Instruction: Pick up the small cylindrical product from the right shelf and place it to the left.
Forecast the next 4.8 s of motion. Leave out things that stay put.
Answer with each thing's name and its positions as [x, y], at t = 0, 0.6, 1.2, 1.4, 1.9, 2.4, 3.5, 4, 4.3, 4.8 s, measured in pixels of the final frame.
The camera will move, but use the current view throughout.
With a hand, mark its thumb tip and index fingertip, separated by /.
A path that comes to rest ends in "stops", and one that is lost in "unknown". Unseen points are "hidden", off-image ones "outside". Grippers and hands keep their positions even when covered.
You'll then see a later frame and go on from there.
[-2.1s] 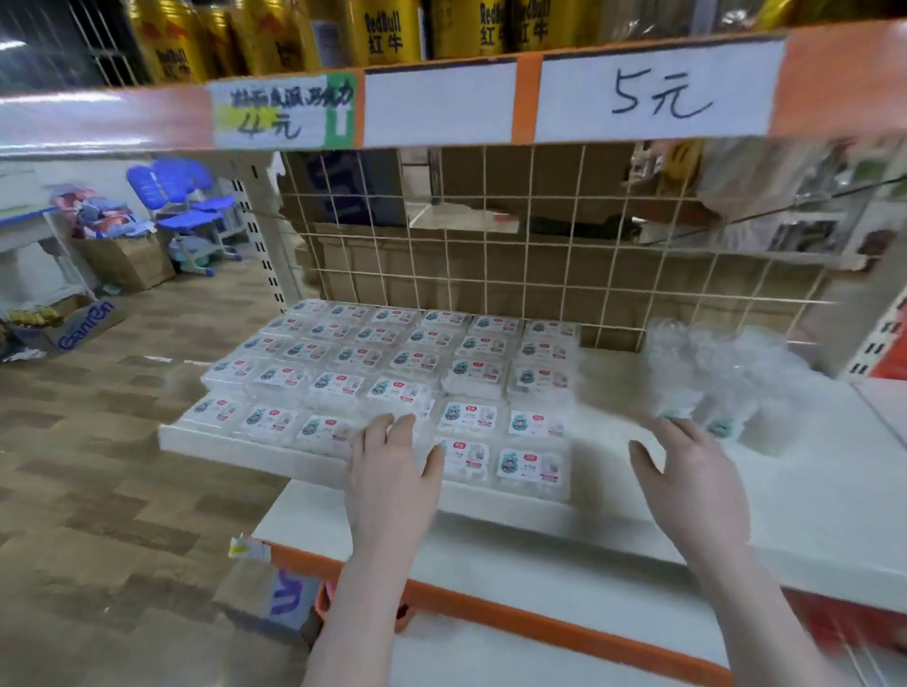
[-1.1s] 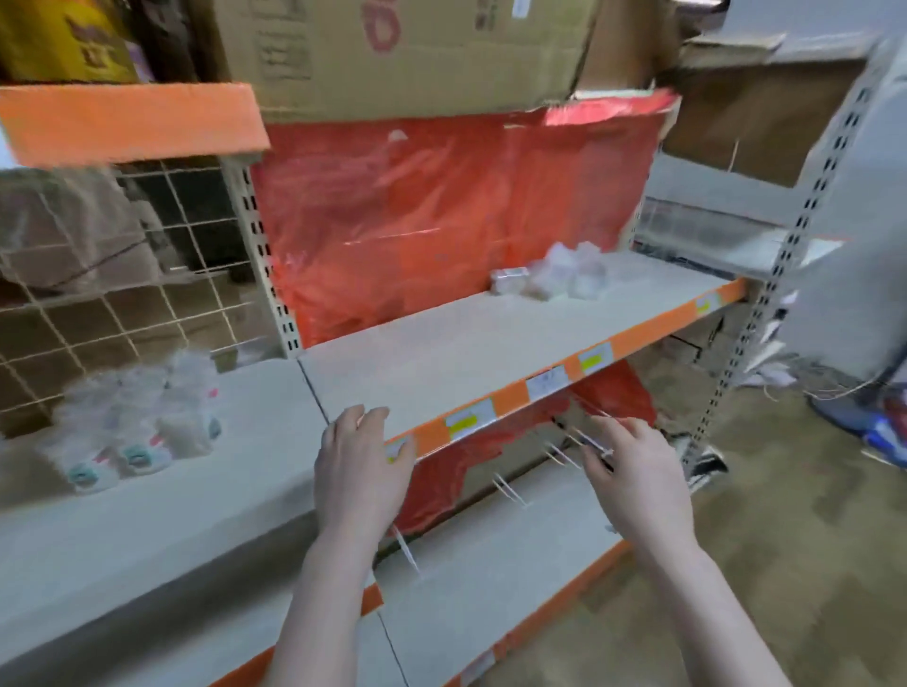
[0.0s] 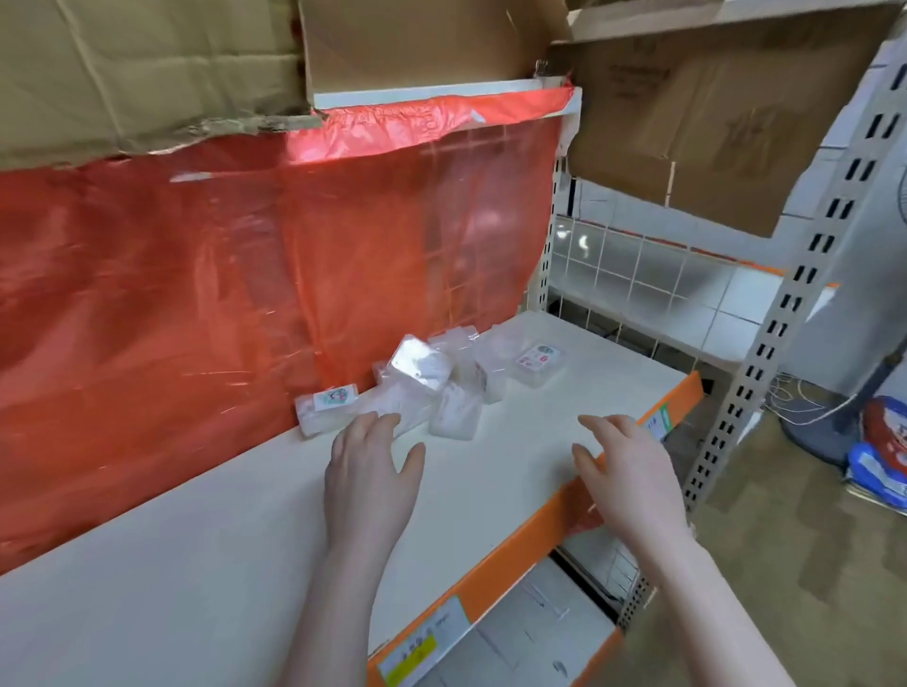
small clear plastic box with label: [537, 361] [536, 356] [550, 370] [551, 361] [554, 369] [553, 372] [555, 367] [532, 376] [437, 498] outside
small clear plastic box with label: [456, 411] [456, 411] [456, 408] [455, 409] [463, 429] [448, 435] [446, 434] [406, 485] [247, 686] hidden
left hand: [412, 443]/[395, 413] [454, 407]/[424, 391] [465, 406]/[438, 391] [468, 412]/[439, 392] [478, 437]/[449, 408] [440, 424]/[430, 396] [469, 433]/[439, 422] [437, 494]/[393, 464] outside unknown
right hand: [579, 439]/[580, 411] [539, 343]/[543, 344] [554, 371]/[526, 367] [544, 370]/[538, 374] [560, 387]/[546, 358] [561, 390]/[540, 362] [561, 386]/[558, 370] [532, 394]/[522, 368] [442, 510]/[427, 464] outside

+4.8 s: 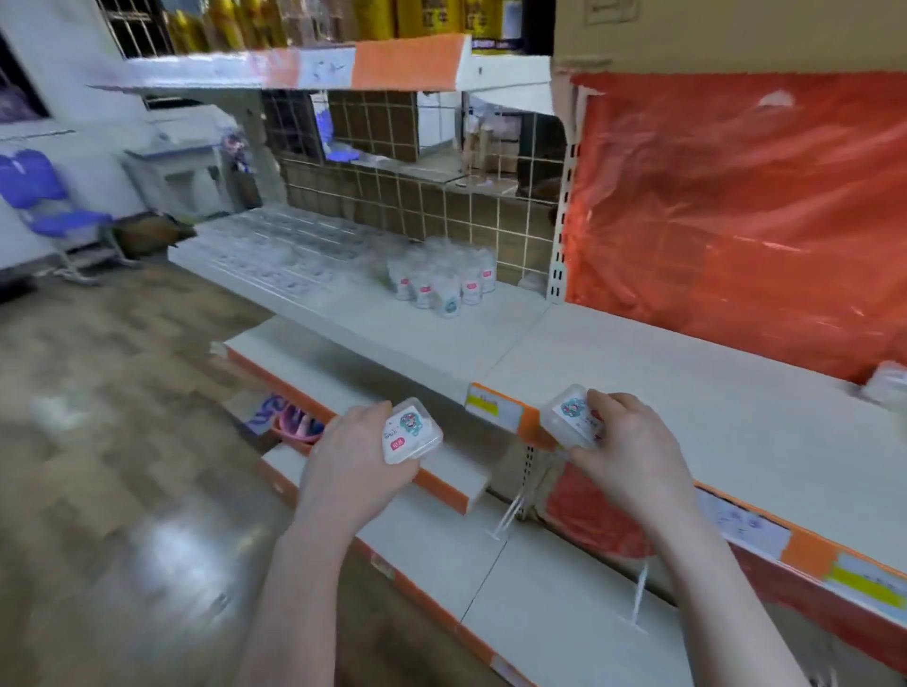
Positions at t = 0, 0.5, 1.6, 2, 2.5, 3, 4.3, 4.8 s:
small clear plastic box with label: [571, 418] [388, 337] [283, 255] [289, 257] stops
small clear plastic box with label: [410, 431] [260, 360] [182, 249] [195, 246] [206, 246] [254, 256] [316, 263] [318, 257]
left hand: [420, 448]/[396, 414] [268, 378]/[253, 358] [192, 261]/[189, 236] [205, 259]/[205, 235] [217, 258]/[218, 235] [268, 262]/[256, 248] [328, 282]/[307, 261] [334, 268]/[305, 256]
right hand: [576, 444]/[588, 405] [389, 356]/[395, 333] [277, 262]/[290, 241] [285, 262]/[294, 239] [293, 258]/[302, 243] [355, 240]/[359, 239] [395, 234]/[396, 225] [409, 240]/[410, 232]

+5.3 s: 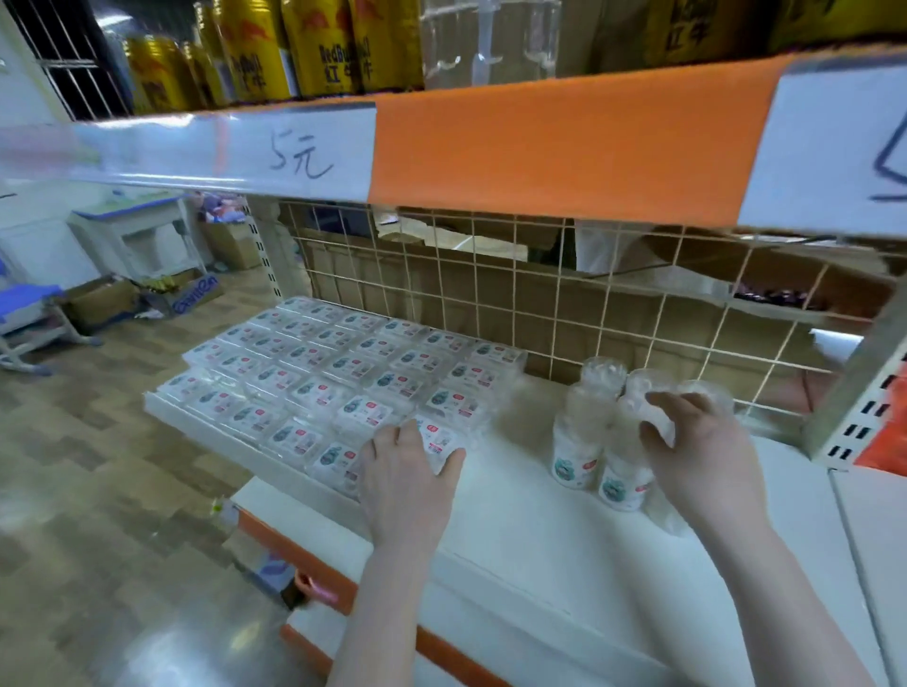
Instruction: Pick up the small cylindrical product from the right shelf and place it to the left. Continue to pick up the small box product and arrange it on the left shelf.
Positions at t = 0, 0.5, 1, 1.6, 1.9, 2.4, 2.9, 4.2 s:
left hand: [458, 439]/[407, 407] [576, 563]/[535, 487] outside unknown
right hand: [650, 418]/[649, 391] outside unknown

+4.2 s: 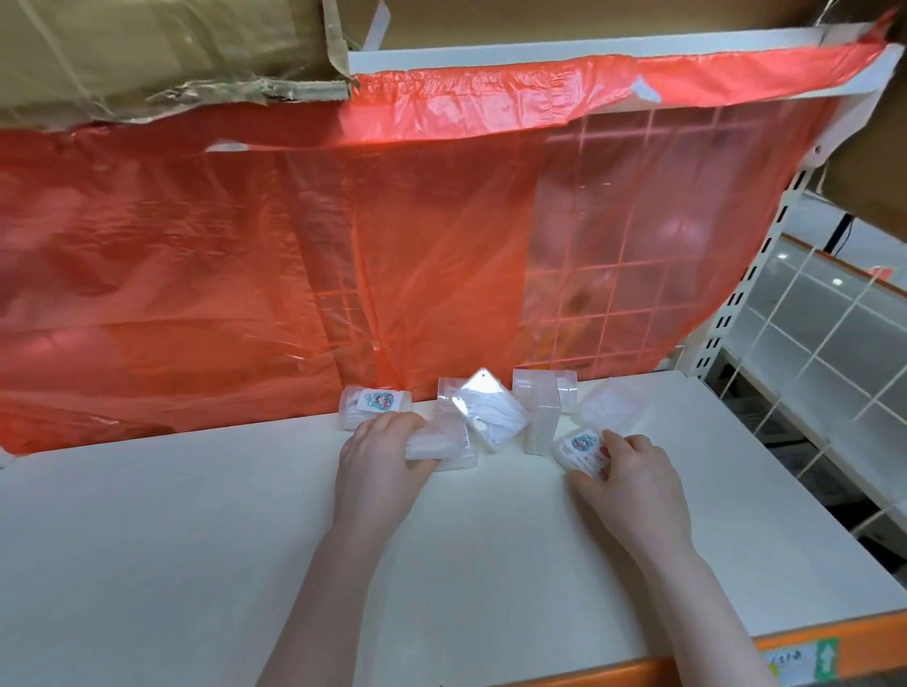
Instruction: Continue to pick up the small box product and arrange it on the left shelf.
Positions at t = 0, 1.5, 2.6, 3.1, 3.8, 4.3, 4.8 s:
small clear plastic box with label: [582, 452] [596, 481] [283, 613] outside outside outside outside
small clear plastic box with label: [435, 439] [441, 486] outside outside hidden hidden hidden
left hand: [432, 448]/[425, 422] [453, 509]/[433, 432] outside outside unknown
right hand: [578, 466]/[599, 448] [596, 493]/[611, 474] [263, 652]/[290, 561] outside outside outside outside

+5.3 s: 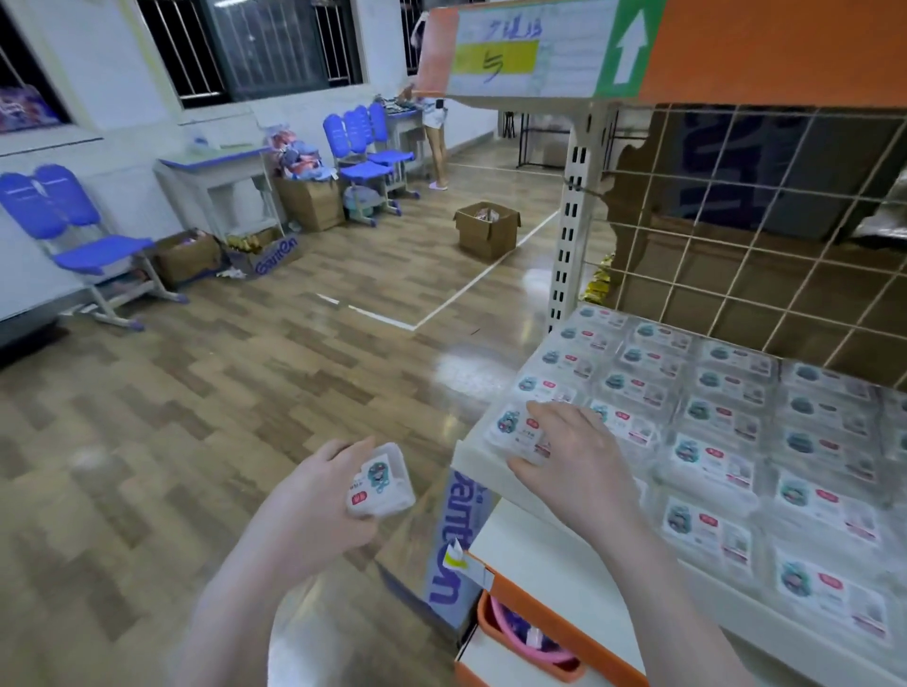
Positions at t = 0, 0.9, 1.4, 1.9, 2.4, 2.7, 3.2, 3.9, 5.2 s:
small clear plastic box with label: [378, 482] [367, 447] [396, 448] [516, 488] [608, 487] [611, 487] [629, 503] [621, 482] [627, 474]
left hand: [375, 507]/[380, 426] [366, 467]/[380, 396] [400, 464]/[405, 399] [544, 493]/[497, 472] [642, 483]/[570, 479] [652, 480]/[562, 462] [652, 540]/[596, 470] [658, 494]/[573, 455] [673, 483]/[594, 433]
right hand: [510, 438]/[522, 385] [511, 462]/[523, 426] [579, 449]/[598, 428] [731, 436]/[724, 404] [851, 446]/[827, 408] [878, 441]/[850, 403] [840, 447]/[817, 410] [841, 450]/[820, 417] outside

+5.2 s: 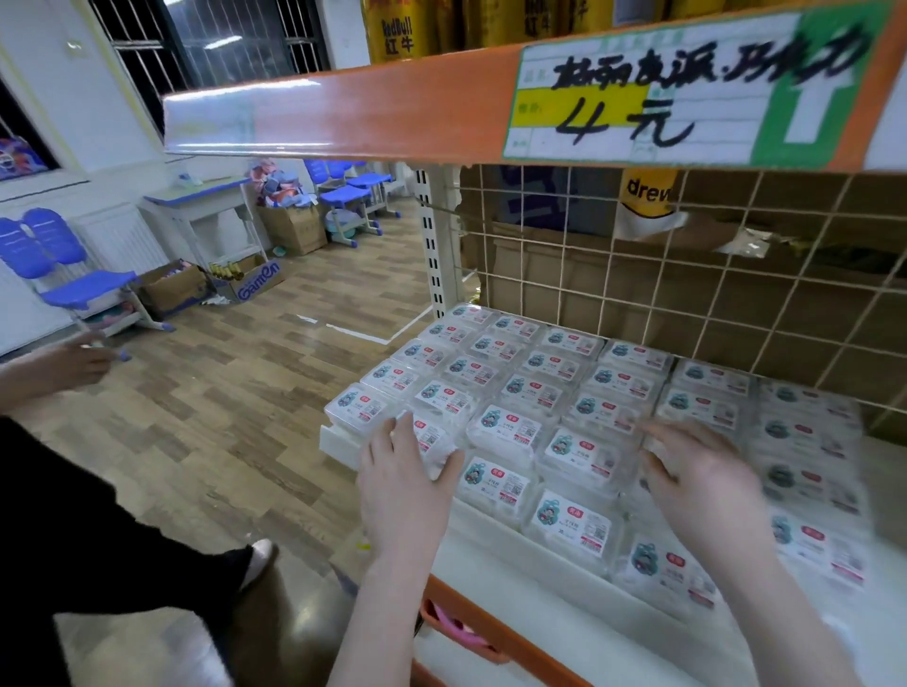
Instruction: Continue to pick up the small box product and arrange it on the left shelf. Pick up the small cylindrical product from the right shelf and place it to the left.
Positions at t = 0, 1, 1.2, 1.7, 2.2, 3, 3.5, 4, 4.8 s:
left hand: [457, 442]/[403, 407] outside unknown

